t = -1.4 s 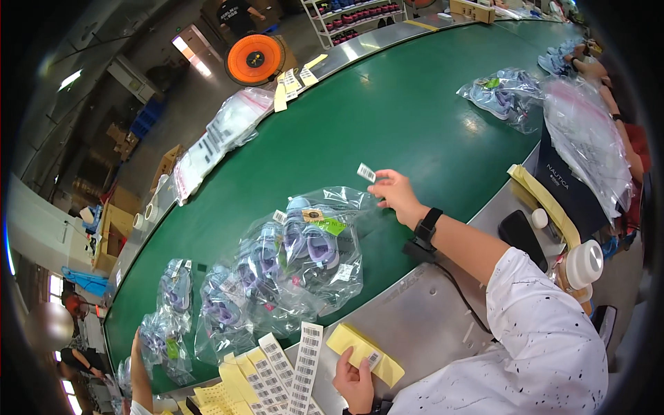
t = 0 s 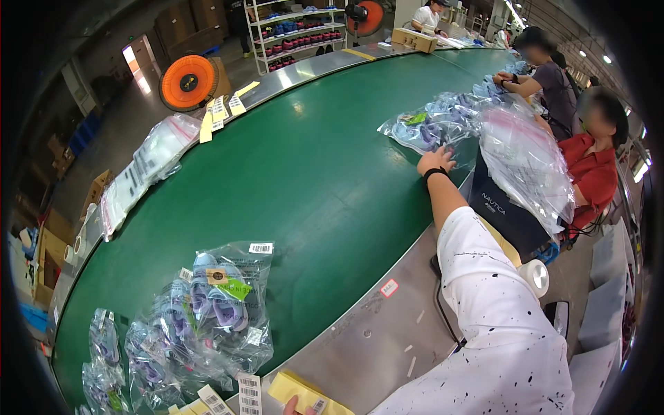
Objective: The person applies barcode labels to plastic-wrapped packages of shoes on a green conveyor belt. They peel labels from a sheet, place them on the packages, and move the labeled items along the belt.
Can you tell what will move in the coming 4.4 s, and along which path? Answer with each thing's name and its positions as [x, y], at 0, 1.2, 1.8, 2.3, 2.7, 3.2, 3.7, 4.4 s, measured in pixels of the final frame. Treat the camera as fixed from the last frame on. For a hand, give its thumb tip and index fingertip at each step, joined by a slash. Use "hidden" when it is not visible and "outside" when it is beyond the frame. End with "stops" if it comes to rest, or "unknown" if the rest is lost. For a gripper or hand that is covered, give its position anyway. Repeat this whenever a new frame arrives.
yellow backing strip: [309, 396] [266, 406] [272, 400] [276, 399] [283, 395] [290, 391] [303, 382] [329, 387]
bagged pair of blue shoes: [427, 130] [241, 302] stops
white barcode label: [320, 405] [291, 403] [294, 397] [294, 397] [308, 394] [304, 392] [311, 386] [268, 218]
left hand: [310, 409]/[298, 399] [285, 414]/[276, 404] [287, 408]/[278, 398] [292, 405]/[281, 396] [306, 400]/[299, 393] [302, 396]/[294, 386] [317, 388]/[300, 373] [332, 386]/[318, 376]
right hand: [426, 158]/[433, 153] [290, 398]/[281, 394] [305, 394]/[289, 392] [318, 394]/[301, 394] [315, 389]/[311, 387] [321, 387]/[308, 388] [321, 381]/[320, 379] [271, 213]/[273, 215]

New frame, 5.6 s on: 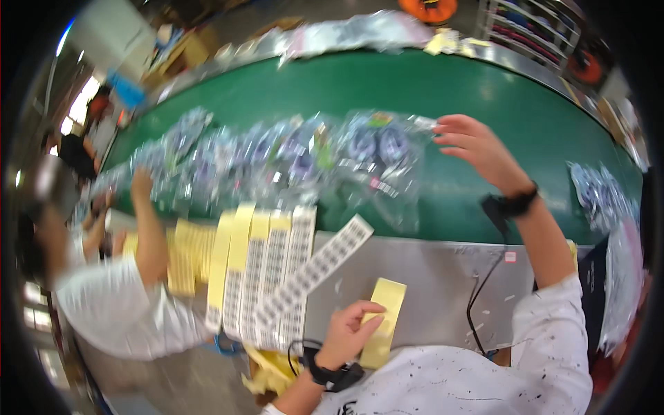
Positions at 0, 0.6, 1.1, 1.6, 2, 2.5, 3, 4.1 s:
yellow backing strip: [383, 320] [274, 374] hidden hidden hidden hidden hidden hidden
barcode label strip: [314, 270] [314, 270] [314, 270] [289, 259] [274, 264] [269, 276] stops
barcode label strip with yellow end: [275, 265] [275, 265] [275, 265] [275, 265] [275, 265] [232, 265] [405, 280] [358, 241]
white barcode label: [423, 122] [393, 130] stops
left hand: [381, 319]/[383, 310] [278, 383]/[278, 383] [237, 337]/[235, 335] [258, 309]/[250, 313] [253, 320]/[250, 328] [223, 319]/[229, 319] [366, 348]/[368, 341] [360, 265]/[363, 248]
right hand: [452, 139]/[441, 124] [429, 290]/[420, 288] [425, 300]/[418, 296] [414, 319]/[409, 313] [369, 344]/[366, 335] [373, 336]/[368, 330] [434, 253]/[421, 251] [371, 267]/[371, 277]

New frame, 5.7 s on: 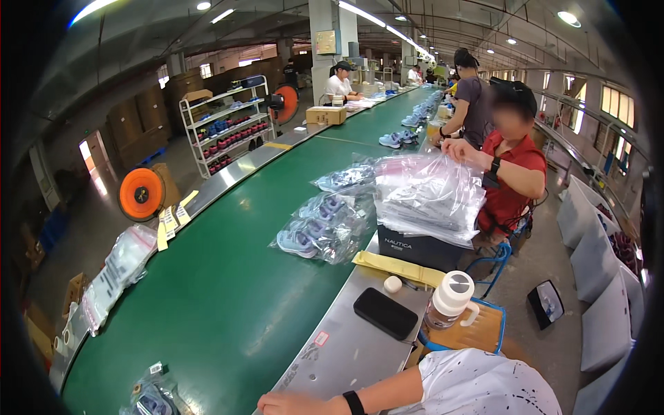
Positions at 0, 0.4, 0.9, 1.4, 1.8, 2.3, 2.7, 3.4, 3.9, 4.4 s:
bagged pair of blue shoes: [309, 239] [309, 239] [309, 239] [299, 245] [171, 400] stops
bagged pair of blue shoes: [332, 211] [332, 211] [332, 211] [332, 211] [332, 211] [332, 211] [332, 211] [332, 211] [308, 239] [204, 356]
white barcode label: hidden hidden [256, 226] [257, 238] [143, 283] [169, 316] [165, 326] [162, 359] stops
right hand: outside [264, 411]/[263, 407] [271, 258]/[266, 234] [297, 259]/[279, 242] [192, 320]/[188, 289] [215, 299]/[216, 298] [203, 317]/[204, 318] [223, 293]/[218, 285] [285, 257]/[280, 253] outside

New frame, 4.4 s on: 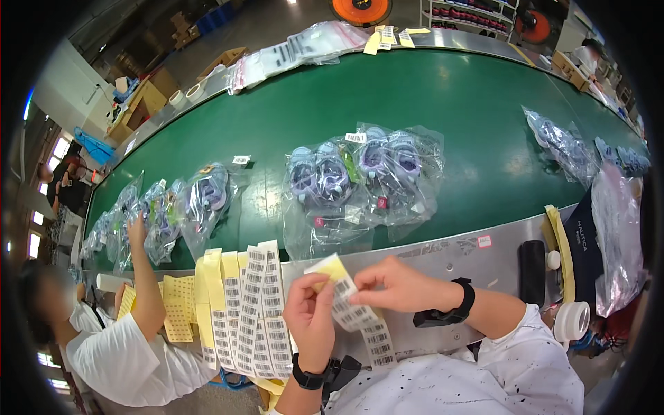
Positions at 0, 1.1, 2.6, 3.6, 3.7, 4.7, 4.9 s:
barcode label strip with yellow end: [355, 311] [374, 312] [385, 310] [405, 310] [404, 310] [396, 302] [398, 303]
bagged pair of blue shoes: [560, 145] [560, 145] [541, 140] [429, 168] stops
white barcode label: [340, 287] [403, 224] [415, 144] hidden hidden hidden hidden
white barcode label: hidden [373, 278] [387, 284] [402, 279] [399, 281] [436, 141] [434, 140]
left hand: [328, 287]/[322, 276] [360, 287]/[350, 266] [369, 288]/[364, 273] [378, 285]/[368, 267] [381, 286]/[369, 265] [361, 281]/[359, 265] [360, 282]/[359, 265]
right hand: [355, 300]/[363, 298] [425, 214]/[428, 213] [521, 145]/[521, 143] [402, 279]/[406, 277] [403, 280]/[407, 277] [435, 142]/[439, 144] [429, 147]/[438, 141]

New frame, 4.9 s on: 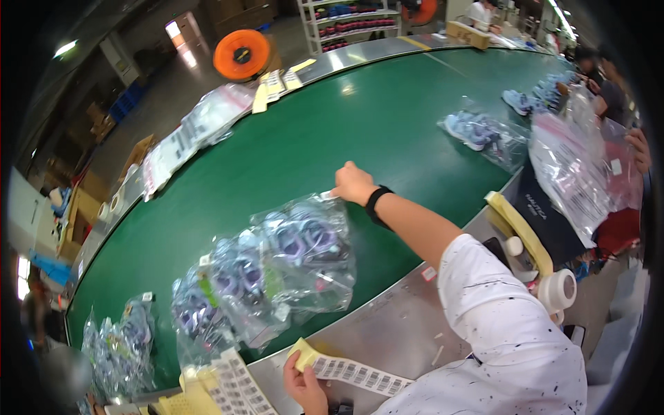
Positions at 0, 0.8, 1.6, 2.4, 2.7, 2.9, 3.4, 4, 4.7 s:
bagged pair of blue shoes: [480, 133] [474, 132] [283, 242] stops
white barcode label: hidden hidden [317, 365] [341, 175] [352, 161] [339, 167] [332, 174] [297, 191] [297, 191]
left hand: [306, 368]/[299, 353] [309, 365]/[303, 352] [318, 378]/[307, 367] [310, 367]/[290, 355] [314, 365]/[300, 354] [315, 366]/[302, 356] [317, 366]/[303, 355] [310, 368]/[296, 353] [325, 379]/[324, 370]
right hand: [334, 195]/[342, 184] [455, 148]/[454, 145] [329, 372]/[339, 362] [355, 175]/[357, 177] [358, 159]/[357, 161] [345, 164]/[343, 164] [338, 171]/[339, 167] [340, 337]/[331, 335] [327, 362]/[323, 356]

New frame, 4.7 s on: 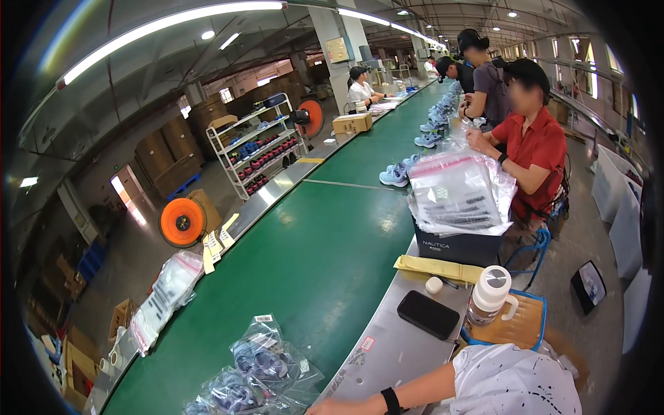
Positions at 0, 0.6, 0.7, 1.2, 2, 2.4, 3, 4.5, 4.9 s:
right hand: outside outside outside [332, 324]/[328, 315] [336, 317]/[329, 311] [337, 318]/[328, 312] [336, 317]/[327, 311] [325, 305]/[317, 305] [324, 303]/[316, 305]

